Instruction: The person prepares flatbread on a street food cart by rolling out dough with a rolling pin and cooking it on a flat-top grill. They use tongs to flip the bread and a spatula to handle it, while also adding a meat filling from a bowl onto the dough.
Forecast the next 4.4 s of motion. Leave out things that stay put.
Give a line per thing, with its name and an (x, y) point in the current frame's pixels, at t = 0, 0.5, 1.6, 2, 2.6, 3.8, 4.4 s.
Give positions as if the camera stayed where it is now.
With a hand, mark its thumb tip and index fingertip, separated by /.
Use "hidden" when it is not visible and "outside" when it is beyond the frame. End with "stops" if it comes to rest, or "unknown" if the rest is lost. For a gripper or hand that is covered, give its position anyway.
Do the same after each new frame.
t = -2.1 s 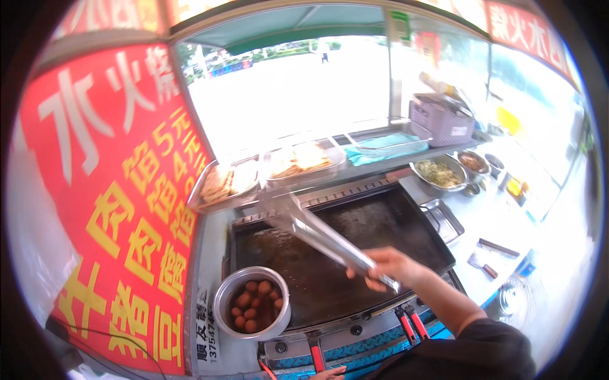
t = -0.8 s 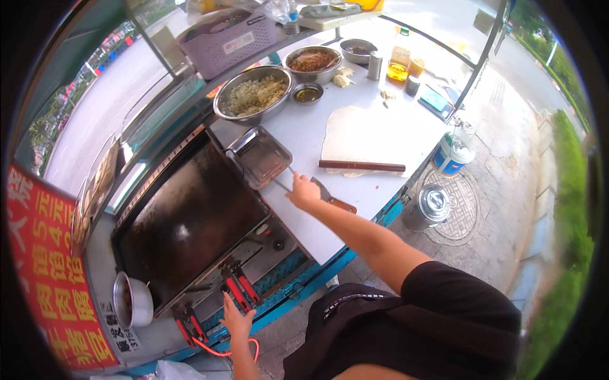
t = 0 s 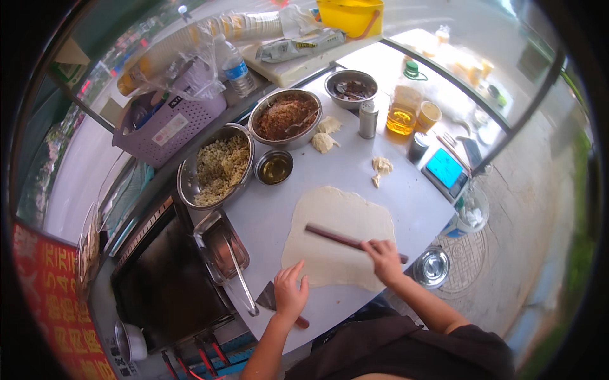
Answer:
dark wooden rolling pin: (354, 243) (396, 200) stops
steel bowl of chunky meat filling: (351, 88) (351, 88) (345, 119) (336, 253) (327, 280) (324, 264) (355, 238)
metal spoon: hidden (354, 88) (354, 88) (354, 88) (320, 255) (354, 228) (380, 228)
left hand: (306, 278)/(303, 261) (341, 207)/(335, 196) (321, 221)/(332, 215) (326, 297)/(325, 288) (318, 322)/(305, 304) (318, 310)/(310, 293) (350, 289)/(336, 267)
right hand: (377, 256)/(366, 242) (398, 157)/(398, 140) (386, 111)/(384, 117) (384, 236)/(385, 224) (334, 277)/(330, 269) (368, 273)/(358, 262) (409, 271)/(401, 255)

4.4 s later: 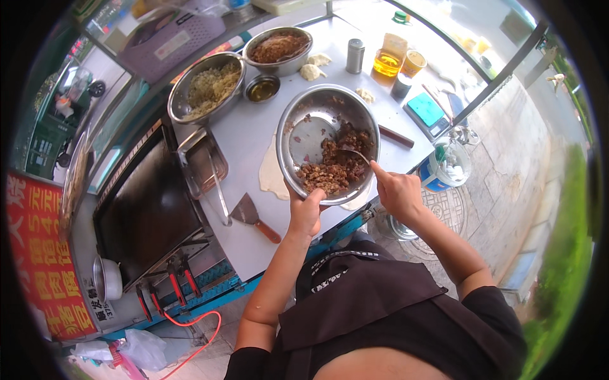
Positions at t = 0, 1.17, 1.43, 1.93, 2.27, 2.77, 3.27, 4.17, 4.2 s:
steel bowl of chunky meat filling: (328, 144) (376, 113) (371, 108) (376, 115) (393, 118) (393, 121) (383, 126) (387, 119) (388, 119)
metal spoon: (357, 156) (391, 132) (392, 139) (380, 146) (389, 119) (412, 126) (420, 129) (411, 148) (411, 148)
scoop of meat filling: hidden hidden hidden hidden (378, 102) (401, 109) (411, 112) hidden hidden
left hand: (321, 192)/(309, 170) (382, 150)/(364, 132) (380, 144)/(351, 125) (383, 151)/(373, 138) (393, 155)/(386, 140) (392, 156)/(386, 143) (383, 158)/(378, 148) (390, 151)/(381, 139) (389, 151)/(381, 139)
right hand: (381, 179)/(373, 161) (415, 130)/(405, 128) (415, 143)/(404, 134) (399, 136)/(388, 136) (412, 117)/(399, 115) (429, 126)/(418, 123) (436, 131)/(426, 127) (440, 137)/(440, 132) (443, 135)/(443, 128)

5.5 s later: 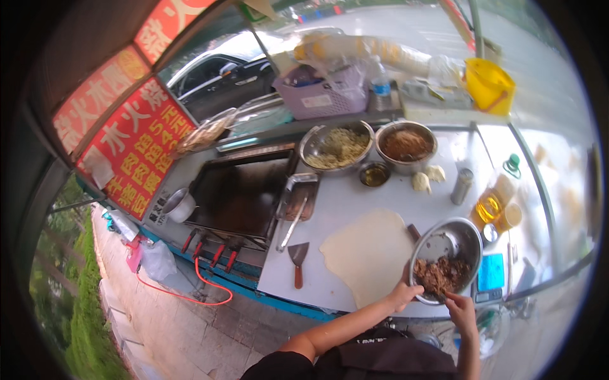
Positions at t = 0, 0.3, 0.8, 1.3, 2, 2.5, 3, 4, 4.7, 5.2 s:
steel bowl of chunky meat filling: (445, 260) (446, 257) (454, 262) (453, 262) (448, 259) (443, 260) (442, 258) (392, 257) (309, 245) (315, 244)
metal spoon: (442, 290) (444, 291) (462, 289) (464, 287) (505, 271) (491, 283) (491, 289) (499, 281) (399, 258) (386, 251)
scoop of meat filling: hidden hidden (454, 270) (458, 270) (502, 256) (490, 269) (490, 269) (498, 265) (391, 246) (375, 252)
left hand: (420, 289)/(416, 260) (422, 288)/(423, 270) (429, 290)/(433, 276) (429, 290)/(433, 275) (426, 287)/(428, 274) (422, 288)/(424, 273) (421, 286)/(424, 273) (368, 287)/(372, 271) (297, 277)/(300, 265) (303, 274)/(303, 259)
right hand: (446, 301)/(445, 296) (453, 296)/(447, 296) (470, 295)/(464, 293) (474, 296)/(468, 293) (513, 284)/(507, 282) (495, 289)/(490, 291) (503, 285)/(495, 291) (503, 287)/(496, 289) (405, 270)/(402, 272) (395, 270)/(392, 259)

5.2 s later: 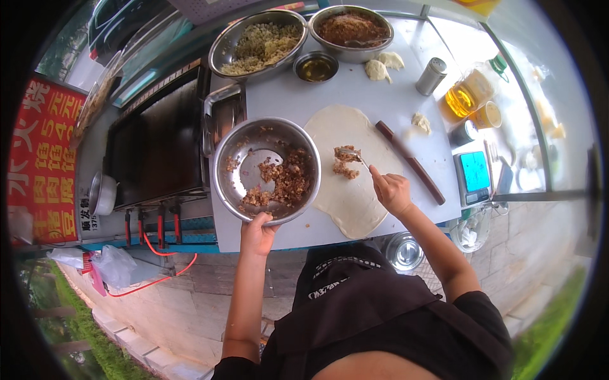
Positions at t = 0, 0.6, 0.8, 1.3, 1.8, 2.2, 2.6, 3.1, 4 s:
steel bowl of chunky meat filling: (266, 171) (277, 157) (297, 150) (310, 152) (241, 167) (251, 168) (266, 165) (288, 156) (418, 44)
metal spoon: (360, 159) (325, 161) (303, 180) (305, 189) (359, 158) (354, 162) (351, 168) (333, 163) (438, 50)
left hand: (267, 216)/(258, 196) (277, 206)/(267, 185) (292, 203)/(281, 179) (303, 203)/(296, 179) (242, 212)/(229, 191) (250, 215)/(240, 193) (263, 210)/(254, 189) (284, 198)/(264, 176) (416, 61)/(420, 66)
right hand: (376, 180)/(371, 168) (357, 185)/(349, 172) (334, 191)/(324, 179) (339, 196)/(328, 192) (378, 177)/(372, 168) (370, 178)/(366, 180) (366, 177)/(364, 182) (348, 181)/(344, 172) (460, 59)/(456, 64)

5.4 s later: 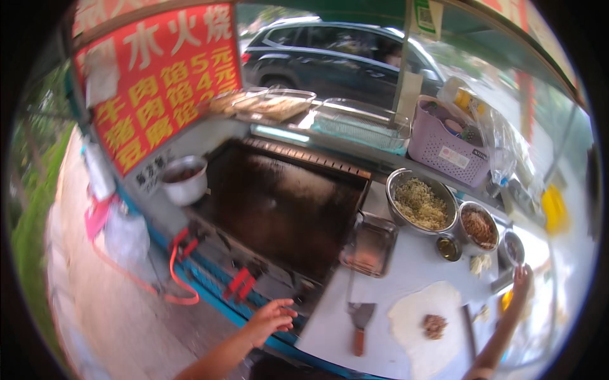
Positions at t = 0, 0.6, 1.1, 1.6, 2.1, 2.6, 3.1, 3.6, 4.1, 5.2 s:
metal tongs: (353, 261) (364, 258) (374, 262) (371, 302) (369, 310) (344, 311) (344, 364) outside outside (339, 364)
left hand: (290, 318)/(290, 303) (239, 296)/(241, 294) (251, 310)/(256, 310) (247, 305)/(250, 306) (249, 299)/(250, 301) (249, 301)/(253, 300) (248, 293)/(253, 292) stops
right hand: (528, 268)/(527, 265) (357, 291)/(389, 283) (362, 298)/(395, 288) (342, 341)/(369, 336) (337, 339)/(346, 335) (321, 343)/(318, 342) outside outside outside outside

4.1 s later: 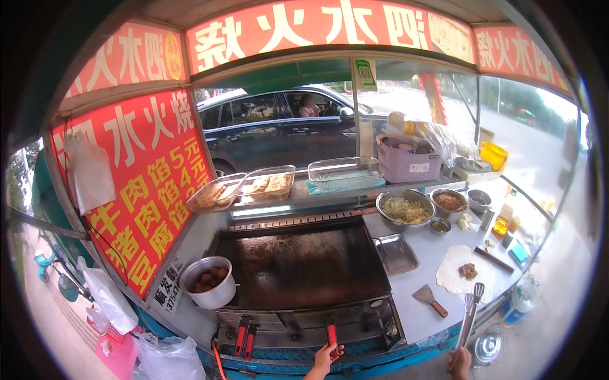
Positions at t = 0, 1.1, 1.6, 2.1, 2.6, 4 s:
metal tongs: (469, 318) (448, 316) (436, 353) (426, 369) (405, 374) (392, 337)
grill drawer with red handle: (330, 323) (330, 321) (333, 325) (334, 348) (333, 359) (337, 360)
long browned flatbread: hidden hidden (345, 370) (345, 370) (345, 370) (344, 327)
left hand: (334, 344)/(336, 342) (334, 342)/(336, 341) (337, 368)/(339, 368) outside outside outside
right hand: (451, 357)/(452, 355) (452, 335)/(444, 341) (442, 379)/outside outside outside (415, 353)/(409, 353)

